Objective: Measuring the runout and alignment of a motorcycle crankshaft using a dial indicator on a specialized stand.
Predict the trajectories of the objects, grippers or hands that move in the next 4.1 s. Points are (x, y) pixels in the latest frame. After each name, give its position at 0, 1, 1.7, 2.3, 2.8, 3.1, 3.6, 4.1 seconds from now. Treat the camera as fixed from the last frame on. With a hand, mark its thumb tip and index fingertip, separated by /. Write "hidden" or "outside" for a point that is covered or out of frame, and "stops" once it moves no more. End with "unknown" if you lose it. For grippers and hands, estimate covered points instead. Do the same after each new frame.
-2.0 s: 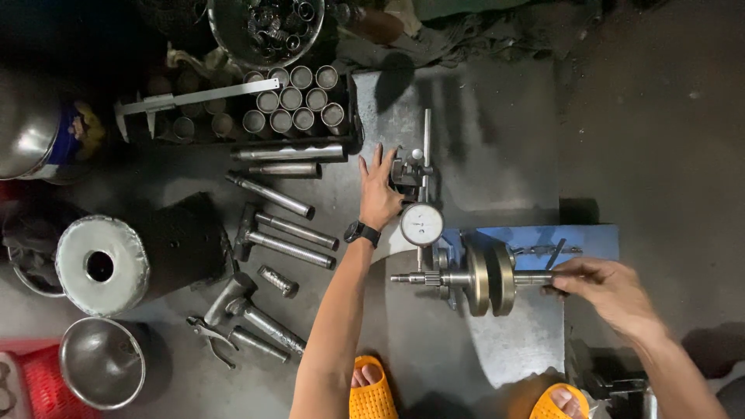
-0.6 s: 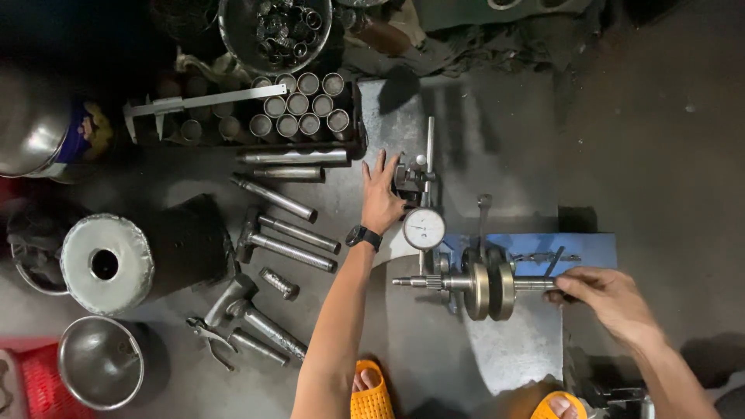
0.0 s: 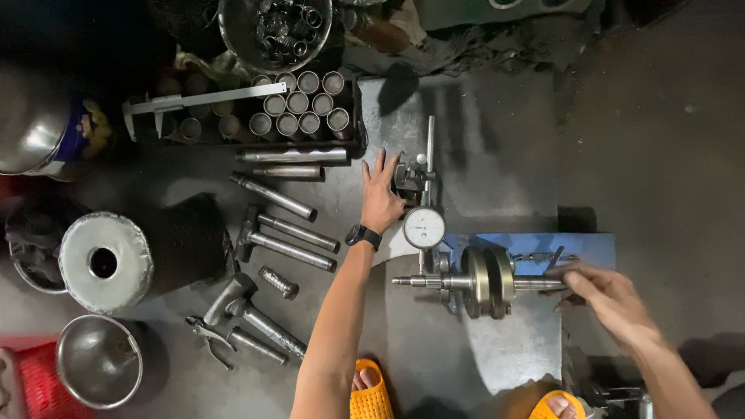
left hand: (410, 197)/(400, 153) (405, 195)/(400, 153) (407, 198)/(399, 153) (410, 285)/(409, 260) (450, 301)/(432, 259) (453, 306)/(431, 258) stops
right hand: (567, 276)/(554, 272) (565, 282)/(559, 286) (570, 279)/(562, 287) (572, 269)/(561, 280) (558, 287)/(555, 273) (565, 270)/(555, 283) (559, 286)/(553, 269) (557, 280)/(551, 280)

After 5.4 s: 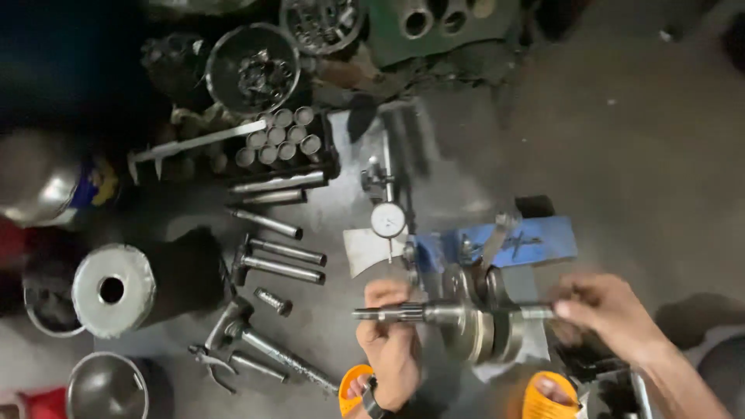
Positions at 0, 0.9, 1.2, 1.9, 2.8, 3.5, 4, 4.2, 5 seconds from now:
steel motorcycle crankshaft with connecting rod: (480, 314) outside outside (718, 380) (456, 284) (451, 285) stops
left hand: (410, 310)/(403, 301) (744, 327)/(728, 289) (576, 244)/(569, 228) (607, 369)/(602, 333) (405, 295)/(409, 293) (413, 306)/(402, 281) (420, 307)/(407, 276) (419, 307)/(405, 275) (418, 307)/(410, 281)
right hand: (558, 313)/(562, 317) outside outside (705, 414)/(744, 365) (496, 291)/(491, 273) (490, 289)/(488, 265) (505, 272)/(504, 282) (507, 278)/(504, 281) (509, 281)/(506, 275)

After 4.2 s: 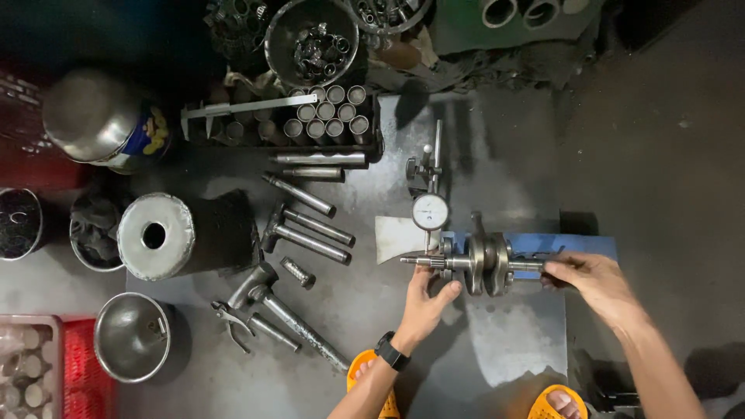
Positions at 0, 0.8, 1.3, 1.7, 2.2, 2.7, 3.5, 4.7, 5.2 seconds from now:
steel motorcycle crankshaft with connecting rod: (487, 264) (487, 263) (486, 264) (487, 264) (494, 264) (568, 356) (496, 270) (486, 267) (478, 269)
left hand: (459, 285)/(444, 251) (458, 284)/(449, 258) (457, 285)/(445, 255) (457, 285)/(448, 259) (457, 282)/(446, 255) (376, 246)/(393, 234) (413, 256)/(428, 226) (430, 274)/(433, 270) (457, 289)/(449, 266)
right hand: (552, 266)/(546, 269) (553, 270)/(549, 264) (551, 268)/(547, 273) (561, 260)/(548, 255) (490, 260)/(489, 237) (548, 347)/(540, 311) (573, 311)/(571, 276) (538, 283)/(536, 261) (536, 268)/(535, 273)

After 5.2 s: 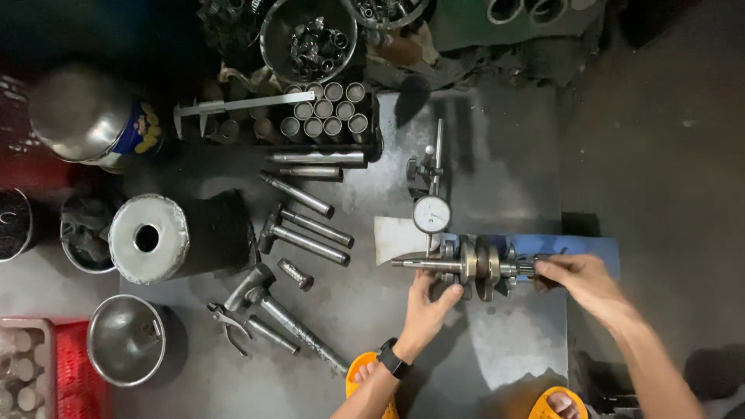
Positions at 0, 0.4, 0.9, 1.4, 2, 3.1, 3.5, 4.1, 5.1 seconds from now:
steel motorcycle crankshaft with connecting rod: (481, 268) (480, 266) (479, 267) (479, 265) (478, 266) (501, 296) (538, 315) outside outside
left hand: (460, 288)/(452, 266) (457, 290)/(453, 274) (450, 285)/(449, 263) (450, 283)/(453, 274) (451, 283)/(455, 270) (450, 297)/(452, 283) (557, 254)/(590, 274) outside outside
right hand: (540, 267)/(538, 272) (538, 275)/(535, 266) (534, 277)/(535, 269) (534, 274)/(531, 261) (534, 272)/(532, 267) (564, 296)/(562, 290) (550, 280)/(509, 263) outside outside

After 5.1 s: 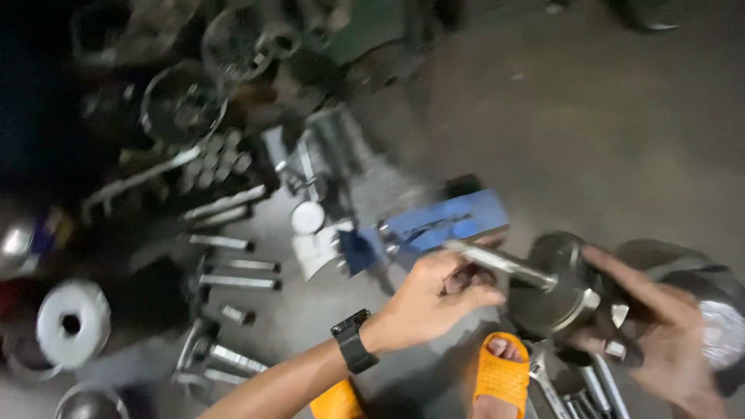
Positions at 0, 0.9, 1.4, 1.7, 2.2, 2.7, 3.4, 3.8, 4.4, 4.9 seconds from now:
steel motorcycle crankshaft with connecting rod: (567, 297) (369, 260) (366, 260) (373, 263) (384, 264) (383, 261) (385, 264) (382, 264) (385, 265) (377, 266)
left hand: (494, 298)/(496, 259) (338, 281)/(340, 277) (335, 281)/(337, 277) (341, 285)/(332, 263) (345, 287)/(338, 264) (348, 285)/(344, 266) (343, 287)/(339, 265) stops
right hand: (578, 345)/(600, 255) (409, 255)/(403, 239) (406, 258)/(403, 240) (428, 248)/(435, 239) (421, 254)/(429, 246) (420, 248)/(424, 244) (422, 248)/(429, 246) (425, 245)/(423, 243) (422, 249)/(431, 243) (415, 250)/(414, 243)

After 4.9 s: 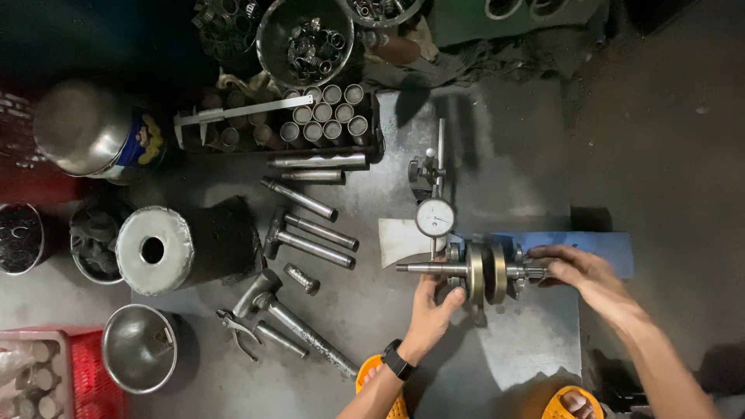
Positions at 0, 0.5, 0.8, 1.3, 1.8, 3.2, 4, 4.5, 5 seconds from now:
steel motorcycle crankshaft with connecting rod: (485, 271) (484, 270) (484, 269) (483, 270) (483, 270) (620, 277) outside outside (650, 345)
left hand: (461, 291)/(452, 262) (461, 290)/(451, 264) (461, 292)/(452, 265) (460, 291)/(449, 263) (460, 290)/(450, 261) (565, 240)/(587, 238) (665, 296)/(669, 260) (639, 327)/(643, 302) (554, 345)/(566, 308)
right hand: (544, 270)/(536, 258) (545, 268)/(547, 263) (540, 283)/(542, 266) (543, 271)/(545, 264) (544, 271)/(537, 260) (563, 339)/(657, 241) outside outside (691, 404)/(699, 283)

